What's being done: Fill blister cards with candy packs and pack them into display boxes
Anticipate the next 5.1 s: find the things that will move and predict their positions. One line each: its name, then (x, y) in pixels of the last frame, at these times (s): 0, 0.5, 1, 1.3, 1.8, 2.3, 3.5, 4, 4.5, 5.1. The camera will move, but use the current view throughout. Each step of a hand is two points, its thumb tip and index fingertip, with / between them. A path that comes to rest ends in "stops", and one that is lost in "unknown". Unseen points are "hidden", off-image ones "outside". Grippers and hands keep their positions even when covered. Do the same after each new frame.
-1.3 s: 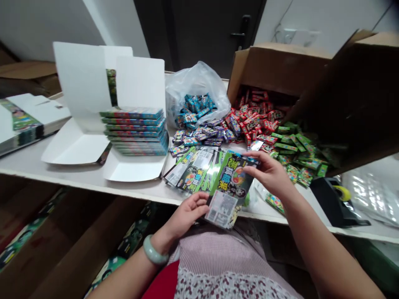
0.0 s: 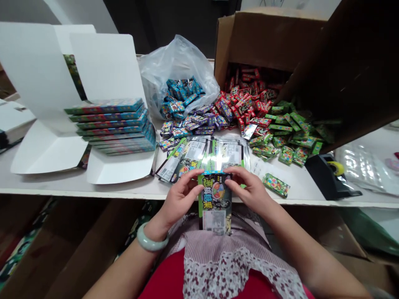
left hand: (204, 187)/(204, 173) (206, 190)/(208, 182) (201, 178)/(205, 178) (204, 176)/(205, 180) (205, 181)/(205, 178) (203, 176)/(199, 179) (207, 179)/(207, 175) (211, 181)/(211, 174) (213, 182)/(209, 177) (218, 178)/(215, 180)
right hand: (228, 182)/(224, 174) (229, 186)/(225, 185) (230, 179)/(227, 176) (226, 175)/(226, 170) (218, 177)/(220, 175) (214, 177)/(217, 181) (217, 167)/(217, 170) (219, 167)/(218, 169) (216, 168)/(219, 170) (218, 173)/(226, 174)

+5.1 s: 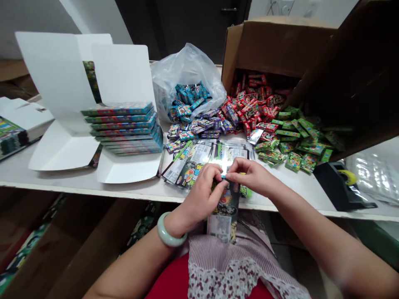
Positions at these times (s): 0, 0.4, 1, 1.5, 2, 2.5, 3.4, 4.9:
left hand: (224, 182)/(221, 184) (222, 179)/(220, 181) (225, 180)/(223, 182) (225, 182)/(222, 184) (225, 183)/(221, 183) (225, 182)/(222, 183) (219, 175)/(213, 177) (217, 180)/(219, 182)
right hand: (224, 177)/(232, 178) (231, 175)/(230, 176) (233, 178)/(235, 181) (230, 174)/(234, 178) (229, 173)/(234, 178) (235, 182)/(232, 182) (238, 184)/(224, 181) (236, 186)/(225, 181)

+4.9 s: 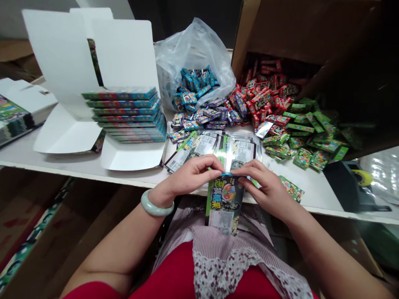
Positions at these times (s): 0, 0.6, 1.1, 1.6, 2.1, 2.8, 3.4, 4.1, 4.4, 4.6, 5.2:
left hand: (223, 173)/(225, 175) (221, 172)/(220, 173) (222, 174)/(220, 175) (218, 173)/(223, 176) (218, 174)/(218, 176) (219, 172)/(217, 175) (221, 179)/(222, 172) (226, 173)/(222, 175) (225, 174)/(223, 174) (226, 175)/(223, 175) (229, 178)/(226, 178)
right hand: (243, 180)/(231, 174) (241, 181)/(224, 177) (240, 181)/(225, 179) (236, 181)/(226, 180) (235, 183)/(226, 182) (239, 177)/(235, 172) (237, 166)/(235, 167) (234, 171)/(237, 170) (239, 167)/(242, 167) (238, 170)/(242, 172) (239, 170)/(243, 173)

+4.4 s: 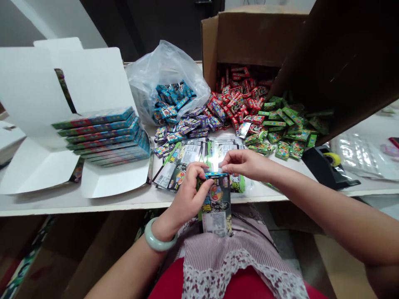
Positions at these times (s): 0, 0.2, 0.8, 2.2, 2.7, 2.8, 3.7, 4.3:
left hand: (209, 180)/(205, 181) (210, 181)/(206, 182) (213, 183)/(209, 184) (216, 181)/(211, 183) (217, 175)/(217, 175) (218, 177)/(219, 177) (218, 181)/(217, 185) (212, 180)/(213, 184)
right hand: (222, 171)/(224, 171) (221, 174)/(225, 175) (222, 173)/(226, 176) (227, 183)/(226, 182) (225, 181)/(226, 183) (225, 181)/(226, 183) (222, 185)/(222, 183) (222, 185)/(220, 181)

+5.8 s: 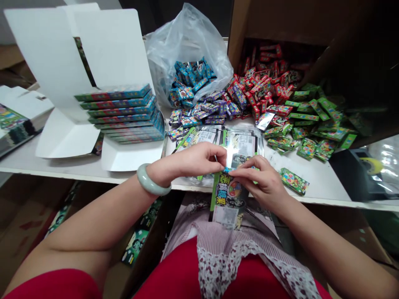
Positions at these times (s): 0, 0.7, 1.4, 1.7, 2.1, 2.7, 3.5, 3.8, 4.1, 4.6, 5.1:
black and green printed candy card box: (229, 199) (227, 200) (228, 201) (230, 198) (232, 194) (233, 193) (231, 189) stops
left hand: (224, 170)/(222, 173) (225, 177)/(223, 178) (220, 184)/(221, 175) (223, 179)/(225, 169) (221, 174)/(227, 167) (221, 168)/(223, 169) (220, 165)/(219, 164) stops
right hand: (239, 178)/(228, 175) (238, 179)/(227, 177) (236, 178)/(230, 176) (237, 175)/(232, 173) (242, 170)/(240, 172) (283, 157)/(278, 155) (280, 155)/(278, 150) (281, 156)/(277, 154) (283, 152)/(276, 146) (276, 147)/(271, 146) (277, 146)/(274, 149)

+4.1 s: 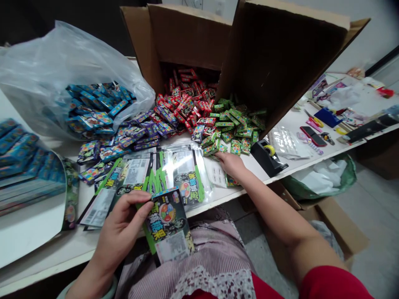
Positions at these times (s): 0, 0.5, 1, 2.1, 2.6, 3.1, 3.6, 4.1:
black and green printed candy card box: (168, 227) (166, 229) (165, 227) (158, 244) (158, 240) (160, 243) (150, 255) (159, 251)
left hand: (149, 204)/(147, 203) (146, 205)/(145, 204) (146, 204)/(145, 202) (152, 212)/(147, 210) (154, 210)/(146, 209) (157, 212)/(145, 213) (150, 231)/(134, 234) (158, 270)/(160, 230)
right hand: (219, 159)/(214, 155) (212, 158)/(209, 157) (213, 156)/(212, 159) (153, 206)/(159, 202) (154, 199)/(158, 199) (154, 205)/(159, 204) (138, 225)/(154, 218) (140, 214)/(153, 217)

